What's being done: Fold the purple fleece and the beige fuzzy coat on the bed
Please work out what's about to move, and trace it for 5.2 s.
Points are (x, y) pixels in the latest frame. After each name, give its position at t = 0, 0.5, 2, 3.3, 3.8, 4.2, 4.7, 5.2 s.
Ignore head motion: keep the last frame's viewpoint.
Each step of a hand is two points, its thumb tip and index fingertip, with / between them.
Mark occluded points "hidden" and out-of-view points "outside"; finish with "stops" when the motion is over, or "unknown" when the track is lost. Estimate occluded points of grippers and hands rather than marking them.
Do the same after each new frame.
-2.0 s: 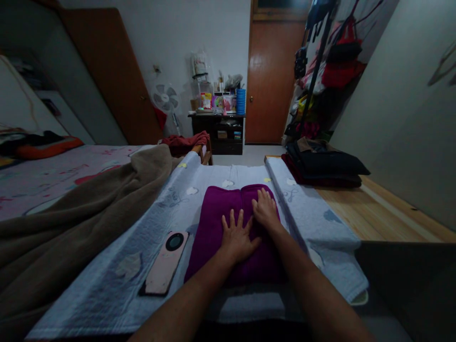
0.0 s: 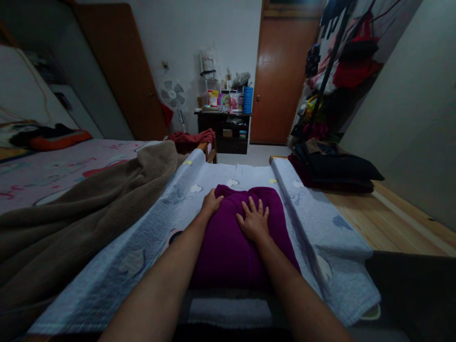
purple fleece jacket: (245, 235) (245, 235) (245, 234) (245, 237) (246, 236) (249, 219) (251, 163) (252, 211)
left hand: (223, 197)/(221, 191) (237, 207)/(237, 199) (246, 212)/(241, 199) (224, 204)/(219, 204) (225, 204)/(225, 207) (221, 191)/(224, 192) (226, 162)/(222, 142) (213, 210)/(212, 195)
right hand: (237, 215)/(242, 202) (242, 214)/(244, 201) (248, 217)/(253, 204) unknown

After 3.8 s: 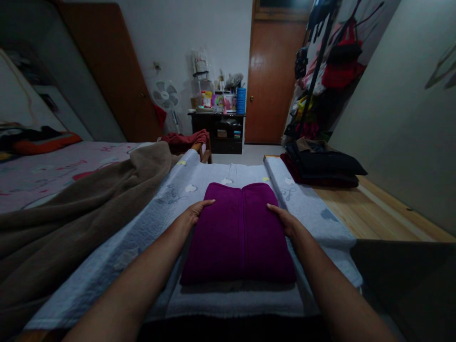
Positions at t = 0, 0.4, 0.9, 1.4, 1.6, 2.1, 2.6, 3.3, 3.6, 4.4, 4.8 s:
purple fleece jacket: (239, 232) (241, 215) (243, 161) (244, 207) (241, 226) (240, 232) stops
left hand: (218, 202)/(219, 205) (214, 189)/(217, 190) (218, 161)/(214, 142) (206, 207)/(206, 193) (205, 234)/(204, 214) (215, 228)/(216, 218) (242, 252)/(245, 229) (260, 255)/(274, 247) (255, 260)/(271, 249) (241, 230)/(240, 212) (238, 226)/(234, 209)

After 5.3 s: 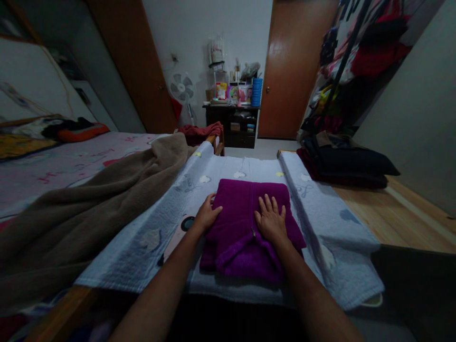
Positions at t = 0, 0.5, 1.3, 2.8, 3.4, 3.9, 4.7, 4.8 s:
left hand: (222, 206)/(217, 193) (221, 207)/(220, 204) (233, 179)/(226, 170) (255, 202)/(247, 186) (255, 202)/(247, 187) (254, 202)/(247, 187) (247, 196)/(244, 184) (242, 193)/(238, 182)

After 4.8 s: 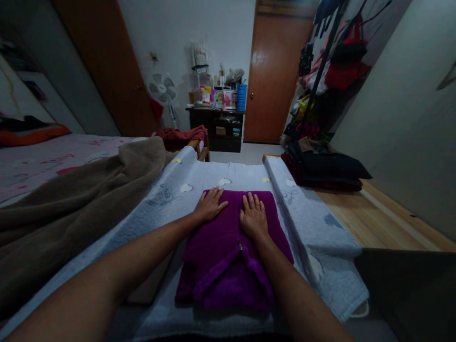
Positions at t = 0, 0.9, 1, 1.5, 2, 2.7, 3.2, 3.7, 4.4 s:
left hand: (227, 203)/(223, 190) (237, 215)/(235, 197) stops
right hand: (241, 211)/(244, 196) (242, 212)/(244, 197) (242, 211)/(244, 197) (244, 199)/(247, 190) (243, 204)/(247, 193) (242, 225)/(248, 209) (248, 250)/(249, 231) (243, 213)/(238, 204) (231, 197)/(236, 191)

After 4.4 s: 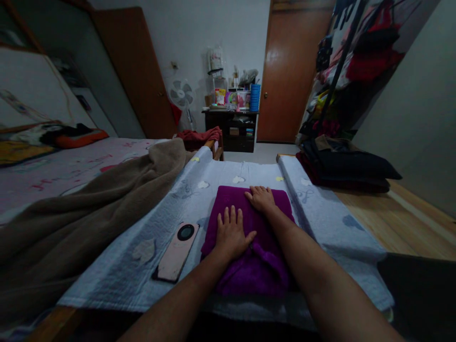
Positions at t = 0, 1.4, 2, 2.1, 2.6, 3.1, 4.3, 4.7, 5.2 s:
left hand: (255, 231)/(240, 210) (249, 208)/(238, 192) (237, 235)/(227, 216) (235, 236)/(225, 217) (222, 232)/(220, 226) (223, 239)/(221, 220) (214, 231)/(201, 214) (218, 232)/(218, 226) (221, 226)/(217, 217)
right hand: (246, 193)/(250, 189) (255, 219)/(264, 204) (261, 239)/(263, 221) (263, 242)/(265, 224) (285, 218)/(292, 213) unknown

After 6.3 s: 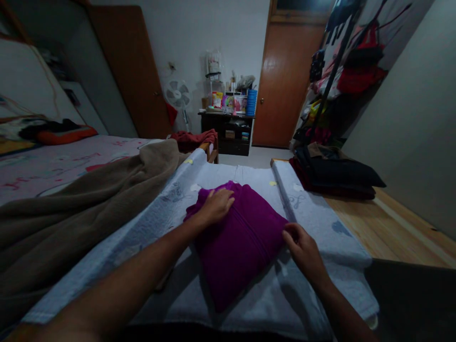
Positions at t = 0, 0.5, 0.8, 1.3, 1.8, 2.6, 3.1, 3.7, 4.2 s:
purple fleece jacket: (239, 237) (239, 237) (239, 237) (239, 236) (240, 235) (289, 228) (377, 228) (369, 237) (370, 236)
left hand: (234, 200)/(236, 195) (243, 231)/(239, 213) (242, 231)/(239, 215) (212, 237)/(196, 223) (212, 232)/(213, 229) (259, 210)/(250, 197) (340, 204)/(327, 190) (334, 203)/(323, 201) (329, 206)/(307, 191)
right hand: (278, 232)/(280, 228) (243, 220)/(241, 207) unknown

